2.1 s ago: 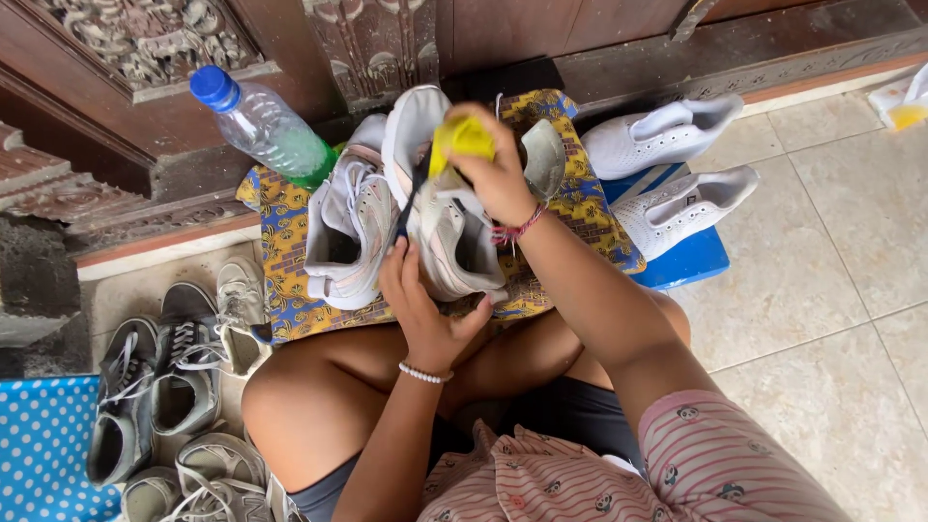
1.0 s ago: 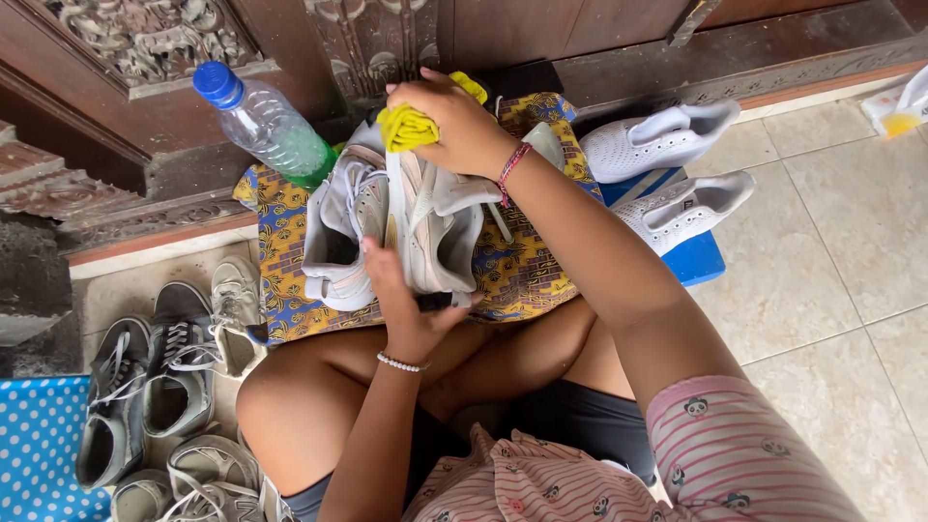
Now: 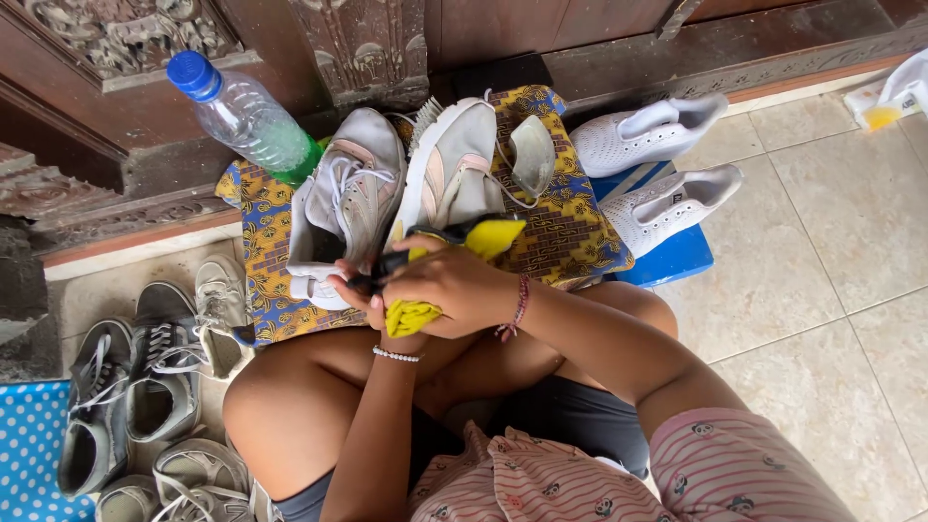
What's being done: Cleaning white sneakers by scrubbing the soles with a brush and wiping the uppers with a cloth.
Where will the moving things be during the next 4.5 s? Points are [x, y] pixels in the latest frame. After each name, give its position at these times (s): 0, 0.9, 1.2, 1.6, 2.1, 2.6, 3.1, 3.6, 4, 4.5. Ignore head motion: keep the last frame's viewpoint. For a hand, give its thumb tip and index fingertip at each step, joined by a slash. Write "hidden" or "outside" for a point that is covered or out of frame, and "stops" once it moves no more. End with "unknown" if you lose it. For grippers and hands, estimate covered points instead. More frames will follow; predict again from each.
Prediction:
white and pink sneaker without laces: [442, 181] [431, 224] [439, 172] [454, 189] [466, 147] [434, 165] [417, 141] [425, 173] [434, 188] [416, 221]
yellow and grey cloth: [450, 268] [439, 152] [426, 245] [485, 62] [446, 176] [544, 71] [427, 199] [478, 288] [499, 75] [423, 176]
left hand: [437, 272]/[386, 270] [425, 255]/[386, 221] [442, 262]/[397, 222] [467, 255]/[412, 176] [444, 251]/[384, 236] [417, 236]/[401, 261] [368, 222]/[380, 260] [372, 221]/[419, 223] [383, 243]/[412, 215] [383, 235]/[403, 215]
right hand: [407, 316]/[380, 304] [411, 197]/[388, 177] [393, 306]/[365, 286] [496, 43]/[505, 2] [412, 219]/[390, 188] [584, 41]/[592, 14] [412, 236]/[392, 217] [479, 289]/[480, 271] [500, 51]/[516, 20] [396, 209]/[375, 180]

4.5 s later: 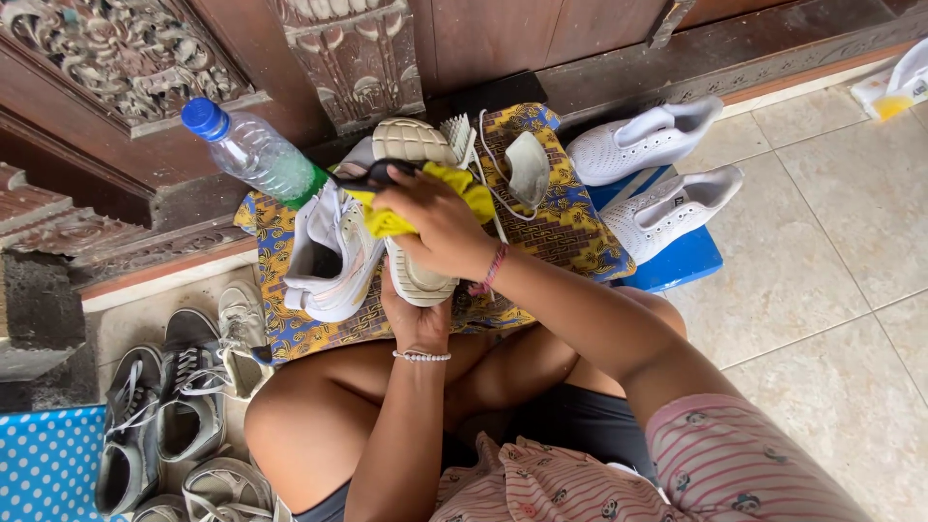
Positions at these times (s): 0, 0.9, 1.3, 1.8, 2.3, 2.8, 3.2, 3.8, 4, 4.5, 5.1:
white and pink sneaker without laces: [418, 239] [424, 213] [430, 213] [427, 222] [435, 250] [436, 215] [444, 224] [431, 227] [433, 215] [438, 234] [434, 218]
yellow and grey cloth: [418, 197] [430, 105] [402, 119] [396, 135] [410, 215] [465, 118] [418, 144] [437, 188] [471, 130] [428, 156] [459, 150]
left hand: [387, 254]/[406, 234] [450, 327]/[366, 297] [482, 282]/[454, 253] [467, 282]/[413, 258] [472, 288]/[401, 252] [430, 227]/[390, 185] [409, 169]/[391, 147] [392, 167]/[391, 150] [396, 164]/[390, 147] [399, 171]/[400, 150] [396, 167]/[389, 150]
right hand: [395, 229]/[373, 204] [425, 93]/[428, 85] [398, 156]/[390, 93] [403, 152]/[397, 127] [416, 233]/[400, 218] [438, 107]/[457, 78] [416, 163]/[410, 130] [442, 197]/[435, 167] [470, 91]/[468, 77] [420, 192]/[408, 157] [474, 140]/[473, 118]

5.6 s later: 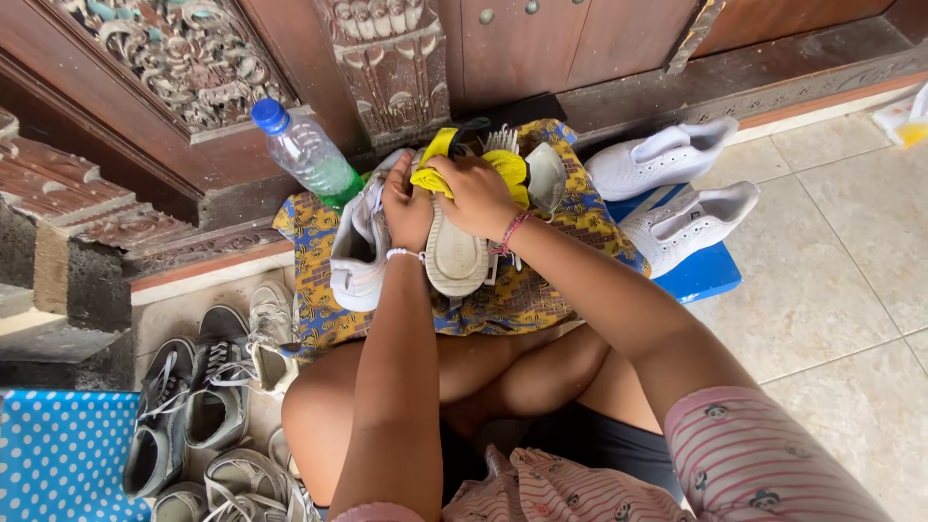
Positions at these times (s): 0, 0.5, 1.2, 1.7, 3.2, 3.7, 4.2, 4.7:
white and pink sneaker without laces: [455, 235] [448, 199] [464, 228] [462, 246] [447, 234] [450, 240] [452, 238] [443, 194]
yellow and grey cloth: [457, 164] [455, 222] [430, 157] [434, 182] [422, 150] [427, 205] [422, 166] [455, 243]
left hand: [420, 179]/[406, 153] [416, 169]/[401, 151] [426, 174]/[404, 158] [424, 178]/[401, 161] [409, 181]/[389, 164] [407, 183]/[387, 174] [408, 181]/[390, 178] [410, 183]/[394, 178]
right hand: [439, 195]/[430, 169] [461, 237]/[449, 211] [427, 168]/[423, 140] [436, 203]/[426, 174] [431, 165]/[415, 119] [437, 219]/[405, 181] [429, 185]/[410, 147] [434, 280]/[400, 241]

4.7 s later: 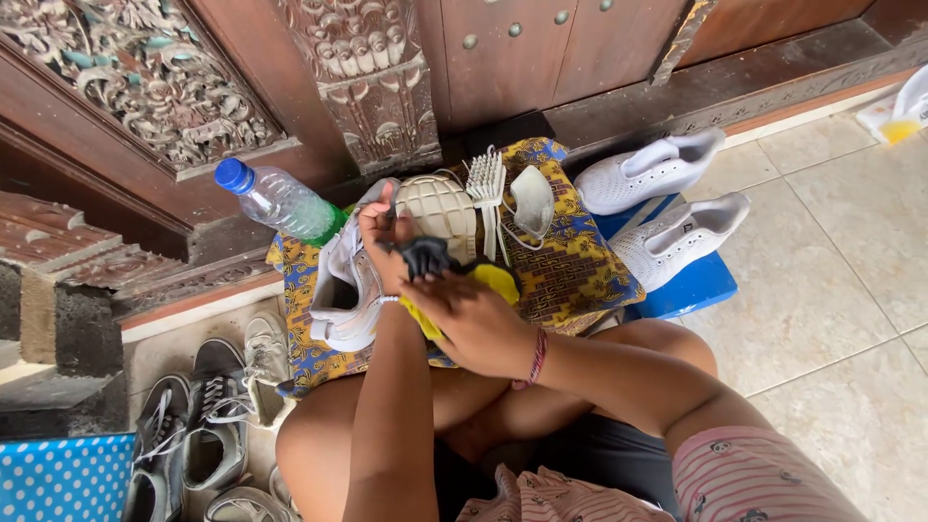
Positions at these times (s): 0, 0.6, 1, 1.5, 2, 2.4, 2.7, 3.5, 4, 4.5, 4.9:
white and pink sneaker without laces: [438, 225] [448, 263] [447, 287] [445, 247] [443, 253] [459, 258] [464, 236] [432, 242] [436, 235] [445, 227] [445, 227]
yellow and grey cloth: [452, 283] [452, 165] [455, 243] [459, 339] [540, 334] [543, 349] [525, 307] [547, 313] [532, 291] [557, 291] [587, 312]
white shoelace: [519, 236] [519, 236] [519, 236] [519, 236] [519, 236] [519, 236] [519, 236] [519, 236] [503, 203] [521, 222] [512, 270]
left hand: [403, 215]/[387, 211] [406, 213]/[391, 210] [410, 217]/[396, 209] [406, 213]/[394, 212] [385, 212]/[372, 219] [396, 219]/[391, 206] [426, 261]/[434, 233] [459, 266]/[416, 213] [416, 280]/[411, 234] [448, 266]/[431, 228] [513, 262]/[530, 256]
right hand: [433, 321]/[396, 285] [446, 166]/[437, 123] [446, 280]/[418, 235] [474, 333]/[445, 304] [521, 268]/[504, 262] [514, 326]/[511, 314] [513, 296]/[506, 280] [516, 272]/[512, 243] [509, 265]/[515, 231] [534, 269]/[534, 254] [534, 276]/[531, 276]

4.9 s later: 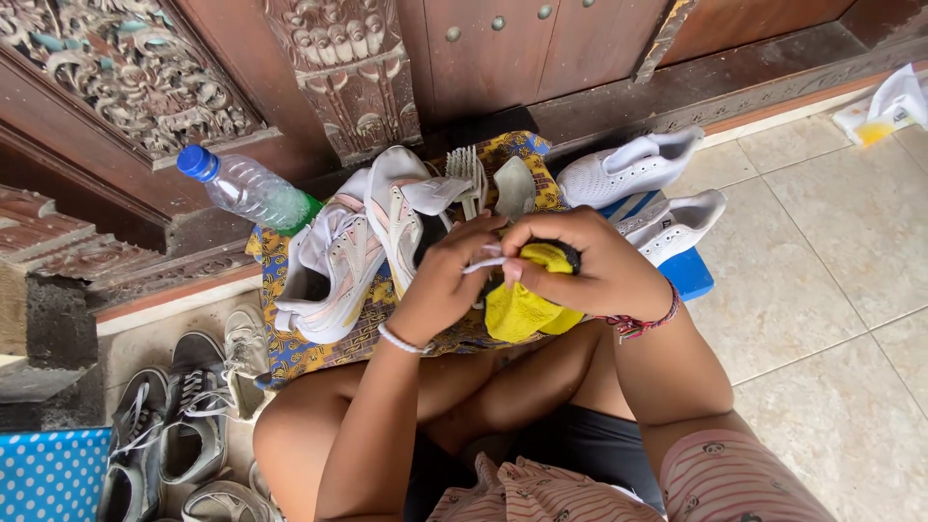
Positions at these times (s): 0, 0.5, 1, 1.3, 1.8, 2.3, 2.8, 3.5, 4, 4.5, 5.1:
yellow and grey cloth: [531, 294] [512, 243] [553, 264] stops
white shoelace: [486, 262] [347, 217] [410, 233] [407, 228] [409, 178] [470, 168] [414, 166] [428, 190] [413, 179] [420, 196] [417, 192]
white and green toothbrush: [486, 251] [486, 251] [486, 251] [490, 219] [561, 195] [527, 208] [536, 206] [467, 180] [428, 204] [421, 218] [424, 241]
left hand: [493, 256]/[509, 251] [338, 199]/[361, 210] [417, 257]/[386, 236] [405, 254]/[394, 252] [372, 185]/[381, 214] [486, 172]/[480, 168] [430, 157]/[393, 145] [397, 164]/[427, 145] [380, 170]/[400, 144] [388, 179]/[409, 151] [391, 178]/[411, 153]
right hand: [510, 269]/[506, 269] [515, 240]/[497, 220] [482, 266]/[498, 246] [492, 247]/[499, 243] [570, 216]/[571, 202] [539, 241]/[531, 221] [592, 234]/[566, 215] [491, 202]/[475, 178] [473, 252]/[434, 215] [455, 264]/[432, 230] [473, 275]/[440, 239]

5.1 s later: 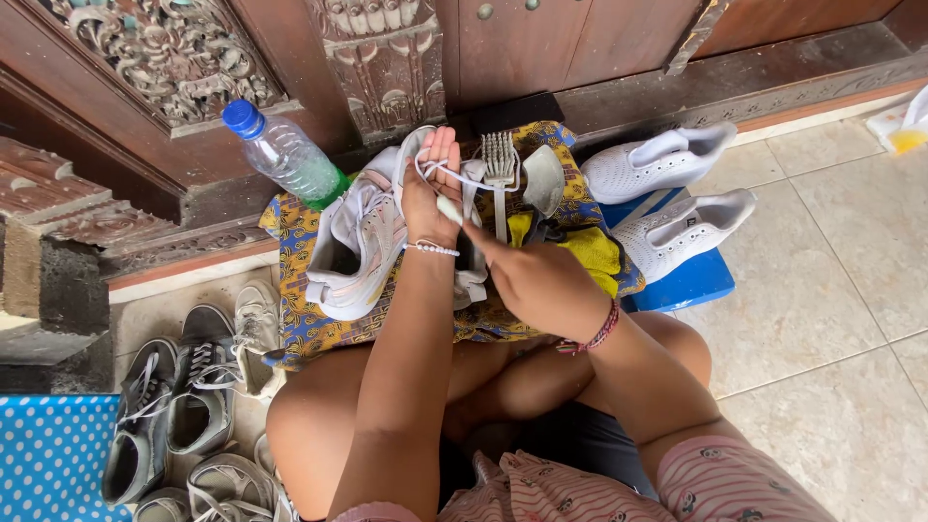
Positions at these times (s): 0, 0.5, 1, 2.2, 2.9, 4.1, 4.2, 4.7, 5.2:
white shoelace: [442, 173] [441, 176] [435, 169] [439, 185] [447, 190] [422, 162] [436, 168] stops
white and green toothbrush: [460, 220] [442, 218] [453, 180] [425, 197] [436, 203] [422, 193] [424, 169] [423, 180] [426, 188]
left hand: [413, 158]/[435, 133] [405, 160]/[433, 134] [399, 149]/[440, 135] [404, 165]/[432, 143] [413, 163]/[431, 142] [390, 163]/[406, 146] [414, 165]/[429, 139] [407, 177]/[430, 155] [399, 175]/[425, 159]
right hand: [500, 260]/[468, 221] [468, 258]/[444, 220] [483, 217]/[451, 172] [450, 238]/[435, 222] [471, 248]/[441, 212] [453, 224]/[432, 197] [449, 203]/[435, 181] [448, 206]/[432, 202] [458, 217]/[437, 188]

